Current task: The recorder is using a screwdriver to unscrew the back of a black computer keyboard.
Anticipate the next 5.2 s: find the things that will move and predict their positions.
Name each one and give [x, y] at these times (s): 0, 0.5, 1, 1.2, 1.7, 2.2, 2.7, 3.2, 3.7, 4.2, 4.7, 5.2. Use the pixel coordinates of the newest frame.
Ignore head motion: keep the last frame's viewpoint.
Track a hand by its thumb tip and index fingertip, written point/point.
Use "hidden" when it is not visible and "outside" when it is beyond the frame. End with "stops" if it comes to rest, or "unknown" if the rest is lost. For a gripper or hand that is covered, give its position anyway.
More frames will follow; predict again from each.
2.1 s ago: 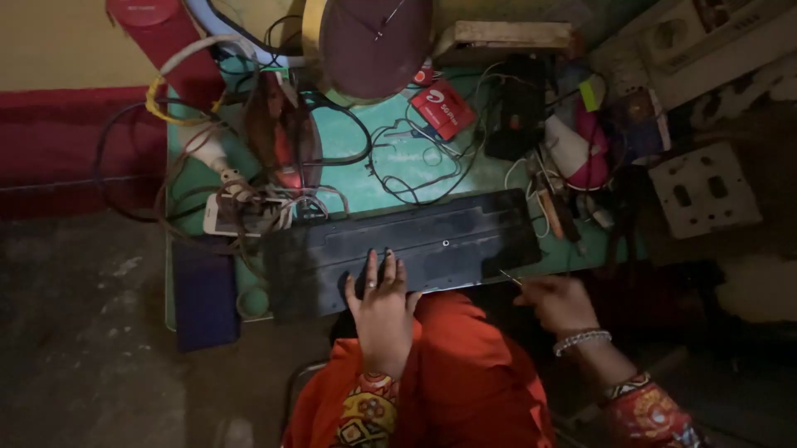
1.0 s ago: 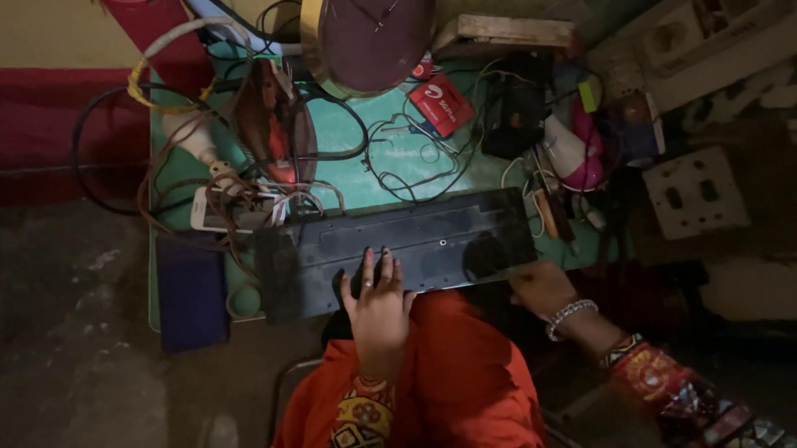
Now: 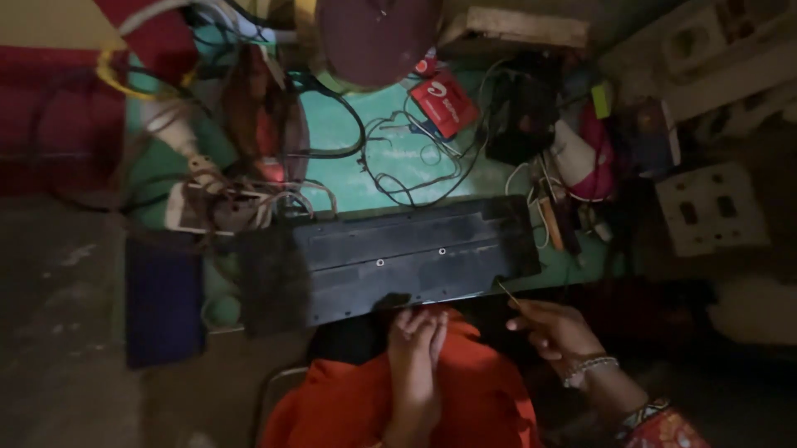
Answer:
black computer keyboard: [392, 263] [392, 263] [392, 263] [392, 263] [392, 263] [392, 263] [392, 263] [392, 263] [392, 263] [381, 266] [378, 268] [372, 267]
small yellow screwdriver: [513, 299] [516, 298] [514, 302] [515, 303] [523, 295] [525, 296] [532, 299] [518, 302] [521, 297] [517, 287] hidden hidden
left hand: [427, 320]/[420, 307] [419, 307]/[405, 310] [415, 294]/[413, 306] [413, 298]/[415, 296] [411, 304]/[419, 304] [411, 300]/[409, 302] [409, 302]/[412, 298] [408, 297]/[413, 299] [408, 297]/[413, 306] [409, 299]/[402, 318] [405, 296]/[405, 313] [402, 295]/[401, 312]
right hand: [526, 302]/[512, 306] [537, 305]/[522, 305] [527, 313]/[517, 307] [528, 308]/[518, 309] [532, 301]/[532, 312] [546, 315]/[521, 291] [543, 301]/[534, 303] [531, 307]/[520, 305] [526, 304]/[523, 304] [524, 298]/[515, 285] [535, 298]/[507, 278] [524, 291]/[524, 283]

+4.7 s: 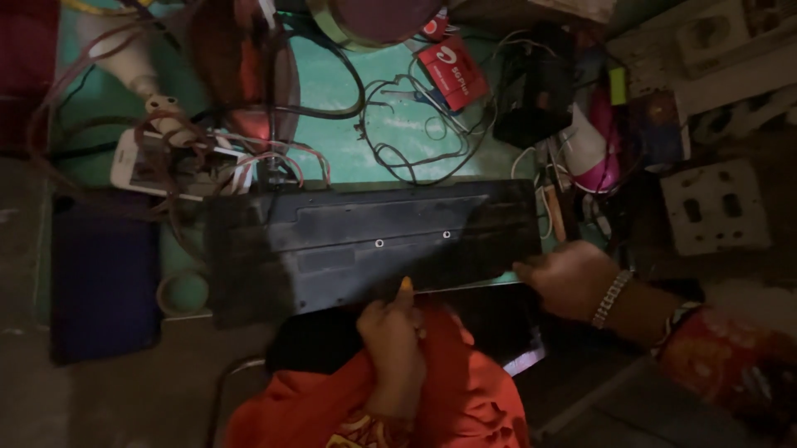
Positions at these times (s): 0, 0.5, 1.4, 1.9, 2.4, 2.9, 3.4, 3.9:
small yellow screwdriver: hidden hidden [532, 309] [524, 316] [521, 326] [525, 330] [529, 318] [528, 307]
left hand: [406, 283]/[406, 302] [403, 281]/[403, 300] [512, 242]/[510, 186] [501, 293]/[496, 190] [502, 290]/[496, 189] [498, 289]/[502, 187] [495, 290]/[508, 188] [484, 266]/[508, 193]
right hand: [545, 289]/[514, 266] [532, 281]/[532, 272] [545, 340]/[546, 320] [531, 337]/[531, 324] [526, 347]/[530, 333] [534, 347]/[534, 341] [531, 322]/[533, 327] [532, 306]/[522, 308]

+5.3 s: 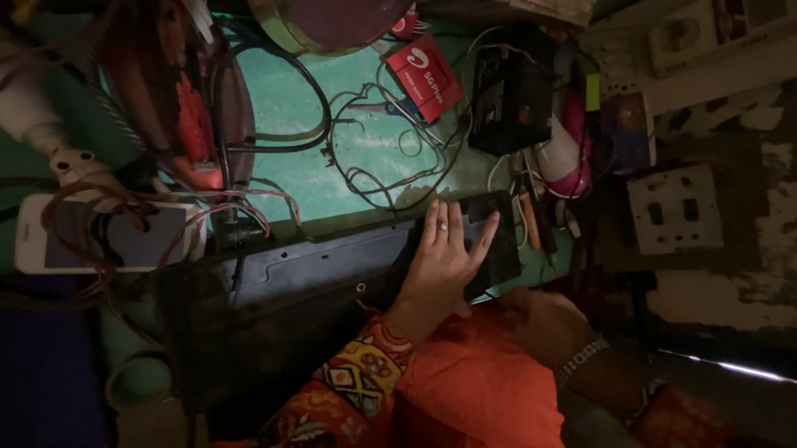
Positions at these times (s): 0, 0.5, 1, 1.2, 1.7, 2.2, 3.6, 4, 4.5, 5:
small yellow screwdriver: [501, 300] [500, 299] [512, 301] [517, 302] [505, 322] [506, 318] [506, 315] [508, 311] [505, 304] [500, 296]
right hand: [507, 316]/[501, 302] [529, 327]/[498, 293] [533, 305]/[509, 278] [521, 312]/[520, 302] [507, 329]/[506, 316] [510, 328]/[511, 314] [512, 308]/[499, 320] [511, 308]/[502, 319] [509, 310]/[507, 311] [516, 321]/[512, 308]

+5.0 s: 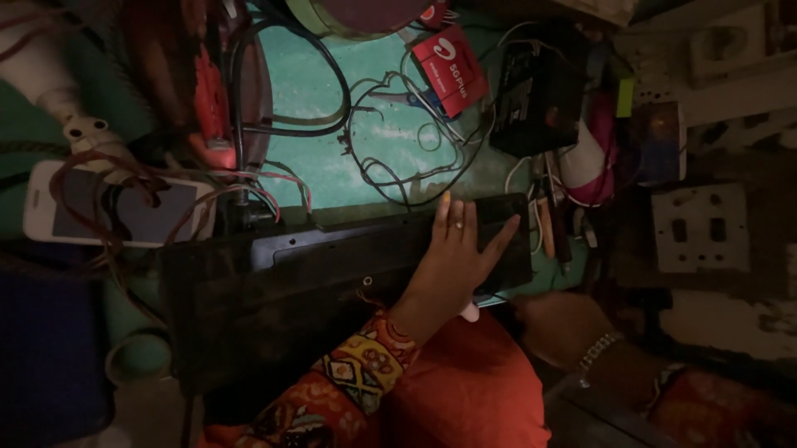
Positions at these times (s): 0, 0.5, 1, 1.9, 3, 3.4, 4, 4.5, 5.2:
small yellow screwdriver: [511, 302] hidden hidden [526, 312] [520, 304] [519, 303] [518, 298] [519, 301] [529, 299]
left hand: [473, 321]/[516, 216] [471, 320]/[511, 215] [498, 312]/[536, 273] [497, 303]/[516, 306] [435, 221]/[434, 224] [426, 226]/[431, 231] [442, 222]/[433, 231] [444, 218]/[433, 226] [508, 296]/[526, 288]
right hand: [525, 329]/[522, 316] [546, 326]/[543, 305] [513, 333]/[527, 330] [527, 316]/[516, 324] [525, 309]/[520, 315] [525, 313]/[523, 306] [548, 324]/[516, 286] [547, 334]/[527, 302] [539, 352]/[532, 334]

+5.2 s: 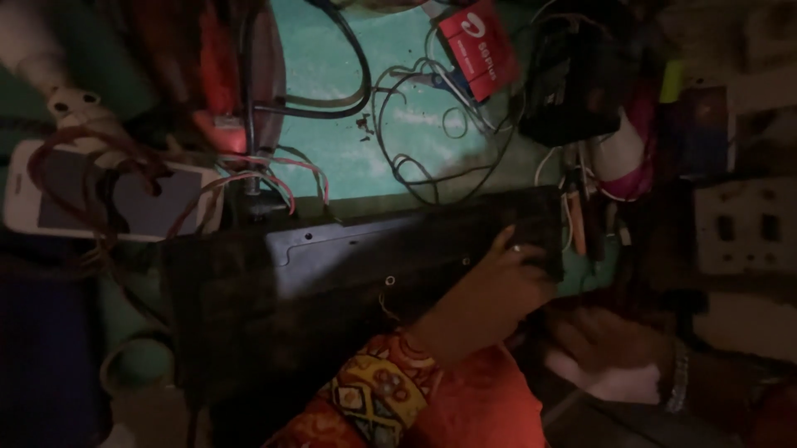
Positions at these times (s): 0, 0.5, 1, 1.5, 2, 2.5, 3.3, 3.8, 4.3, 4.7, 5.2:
small yellow screwdriver: [550, 306] [563, 306] [545, 311] [545, 310] [550, 312] hidden hidden [547, 308] [554, 302] [531, 314] [523, 307]
left hand: [528, 303]/[547, 295] [516, 310]/[532, 317] [543, 240]/[567, 206] [466, 169]/[455, 137] [460, 166]/[453, 143] [461, 167]/[449, 145] [527, 316]/[532, 314] [529, 255]/[551, 230] [491, 194]/[488, 144] [459, 177]/[450, 137] [348, 143]/[334, 96]
right hand: [559, 362]/[552, 343] [563, 319]/[560, 295] [561, 312]/[549, 317] [554, 310]/[548, 322] [564, 325]/[536, 303] [572, 350]/[545, 309] [554, 310]/[575, 278] [567, 326]/[570, 308] [593, 329]/[580, 309] [534, 324]/[542, 314] [519, 304]/[528, 302]

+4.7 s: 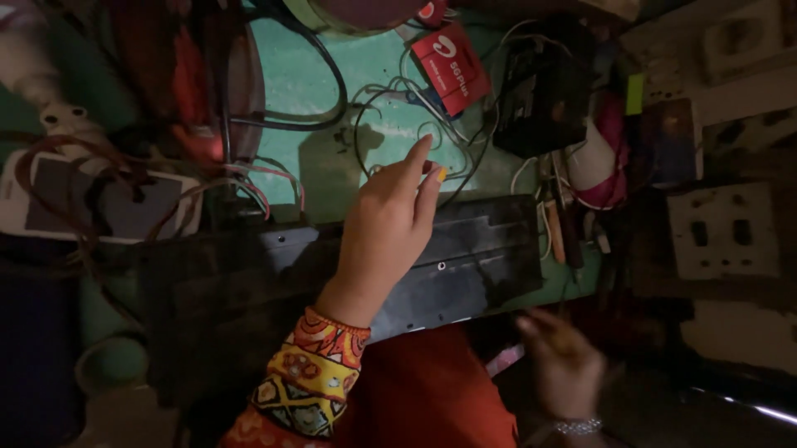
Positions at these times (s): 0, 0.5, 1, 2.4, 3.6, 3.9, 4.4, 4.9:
black computer keyboard: [349, 292] [349, 292] [349, 292] [397, 264] [464, 250] [473, 249] stops
small yellow screwdriver: [523, 316] [515, 310] [389, 103] [592, 238] [643, 232] [597, 270] [509, 341] [478, 335]
left hand: [438, 175]/[429, 139] [331, 143]/[320, 102] outside/[4, 67] [90, 393]/[148, 409] [270, 368]/[268, 348] [423, 411]/[413, 373] [425, 323]/[422, 317] [431, 305]/[435, 314]
right hand: [526, 326]/[535, 316] [511, 307]/[520, 304] [351, 118]/[356, 113] [559, 243]/[558, 237] [609, 235]/[612, 219] [609, 289]/[601, 280] [533, 362]/[522, 349] [501, 351]/[489, 368]

